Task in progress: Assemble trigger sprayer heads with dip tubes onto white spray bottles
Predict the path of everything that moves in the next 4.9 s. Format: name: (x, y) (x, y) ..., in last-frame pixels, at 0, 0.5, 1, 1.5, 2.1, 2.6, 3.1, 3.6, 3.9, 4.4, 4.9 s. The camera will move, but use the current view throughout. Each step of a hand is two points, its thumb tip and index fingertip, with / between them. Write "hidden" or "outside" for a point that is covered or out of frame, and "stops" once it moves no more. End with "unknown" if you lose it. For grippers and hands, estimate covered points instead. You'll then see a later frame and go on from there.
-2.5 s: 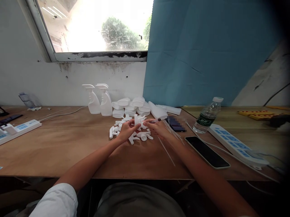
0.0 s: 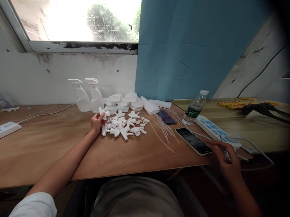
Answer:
white trigger sprayer head: (103, 113) (103, 112) (114, 115) (114, 117) (113, 118) (115, 119) (116, 122) (116, 123) (116, 123) (115, 124) (113, 120)
small clear-handled screwdriver: (226, 153) (230, 153) (168, 113) (138, 119) (134, 126) (139, 120) (135, 123) (133, 132) (134, 130) (132, 132) (140, 121)
left hand: (105, 113)/(103, 115) (105, 113)/(102, 114) (113, 114)/(115, 113) (116, 115)/(115, 117) (116, 115)/(113, 117) (120, 120)/(116, 119) (117, 117)/(116, 121) (118, 118)/(117, 123) (118, 119)/(118, 125) (118, 118)/(119, 126) (115, 115)/(112, 117)
right hand: (213, 146)/(214, 145) (218, 145)/(218, 144) (166, 110)/(156, 110) (132, 118)/(131, 118) (129, 125)/(127, 125) (132, 122)/(133, 125) (128, 125)/(125, 124) (126, 132)/(119, 128) (126, 129)/(119, 127) (125, 132)/(118, 129) (133, 119)/(128, 119)

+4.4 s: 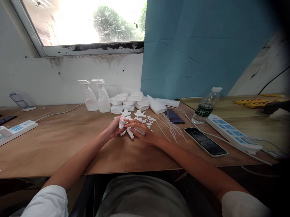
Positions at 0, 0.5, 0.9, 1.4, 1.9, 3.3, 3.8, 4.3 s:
white trigger sprayer head: (122, 123) (119, 119) (114, 114) (118, 116) (116, 115) (113, 119) (117, 119) hidden
small clear-handled screwdriver: (139, 131) (146, 119) (163, 111) hidden hidden (166, 109) hidden hidden
left hand: (125, 117)/(125, 125) (121, 114)/(119, 116) (119, 115)/(116, 115) (122, 118)/(121, 113) (121, 116)/(117, 112) (115, 114)/(116, 113) (123, 117)/(126, 116) (159, 158)/(162, 155)
right hand: (132, 130)/(125, 127) (139, 117)/(134, 117) (156, 108)/(153, 114) (159, 107)/(158, 115) (158, 107)/(158, 117) (161, 108)/(162, 113) unknown

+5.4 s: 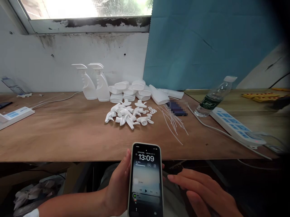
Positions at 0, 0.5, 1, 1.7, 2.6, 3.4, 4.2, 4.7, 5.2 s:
small clear-handled screwdriver: hidden hidden (198, 209) (190, 205) (190, 203) (190, 203) (190, 203) hidden hidden
left hand: (130, 149)/(160, 165) (134, 151)/(161, 169) (141, 158)/(163, 169) (150, 172)/(147, 163) (143, 161)/(158, 162) (141, 160)/(163, 168) (141, 159)/(163, 168) (138, 157)/(160, 166) (136, 156)/(161, 168)
right hand: (190, 193)/(172, 181) (182, 190)/(168, 174) (176, 187)/(165, 158) (177, 197)/(165, 161) (174, 196)/(162, 169) (174, 196)/(162, 171) (178, 194)/(163, 169) unknown

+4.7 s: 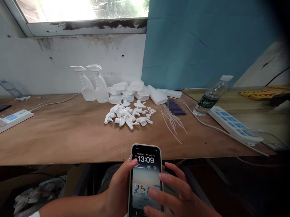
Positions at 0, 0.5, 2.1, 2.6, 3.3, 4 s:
left hand: (137, 158)/(159, 166) (136, 156)/(160, 167) (136, 156)/(160, 167) (139, 161)/(159, 165) (141, 173)/(149, 163) (143, 174)/(152, 163)

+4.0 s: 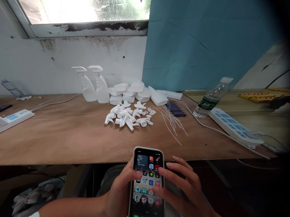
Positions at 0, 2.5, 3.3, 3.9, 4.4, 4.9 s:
small clear-handled screwdriver: hidden (201, 190) (191, 169) (165, 98) (163, 104) (163, 105)
smartphone in pale case: (148, 186) hidden hidden (145, 168) stops
right hand: (162, 189)/(155, 188) (210, 178)/(198, 162) (198, 152)/(178, 166) (163, 91)/(158, 98) (158, 100)/(156, 105) (157, 102)/(156, 106)

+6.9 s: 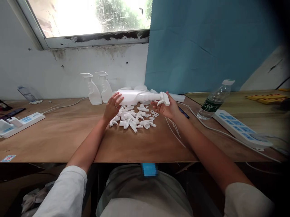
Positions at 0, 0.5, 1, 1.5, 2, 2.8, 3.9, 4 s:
small clear-handled screwdriver: hidden hidden hidden (163, 108) (181, 102) (173, 104) (170, 104) (169, 104)
white spray bottle: (133, 98) (134, 99) (132, 103) (130, 103) (110, 95) (111, 86) (109, 99) (109, 100)
trigger sprayer head with dip tube: (163, 99) (162, 108) (163, 110) (160, 108) (178, 97) (172, 100) (164, 104) (165, 103)
left hand: (122, 104)/(124, 98) (123, 104)/(127, 100) (127, 107)/(123, 97) (119, 96)/(119, 98) (98, 95)/(102, 99) (113, 91)/(107, 86) unknown
right hand: (167, 91)/(155, 101) (159, 103)/(159, 102) (158, 104)/(160, 105) (155, 110)/(156, 107) (174, 98)/(179, 97) (167, 101)/(171, 100) (162, 104)/(167, 99) (162, 104)/(166, 99)

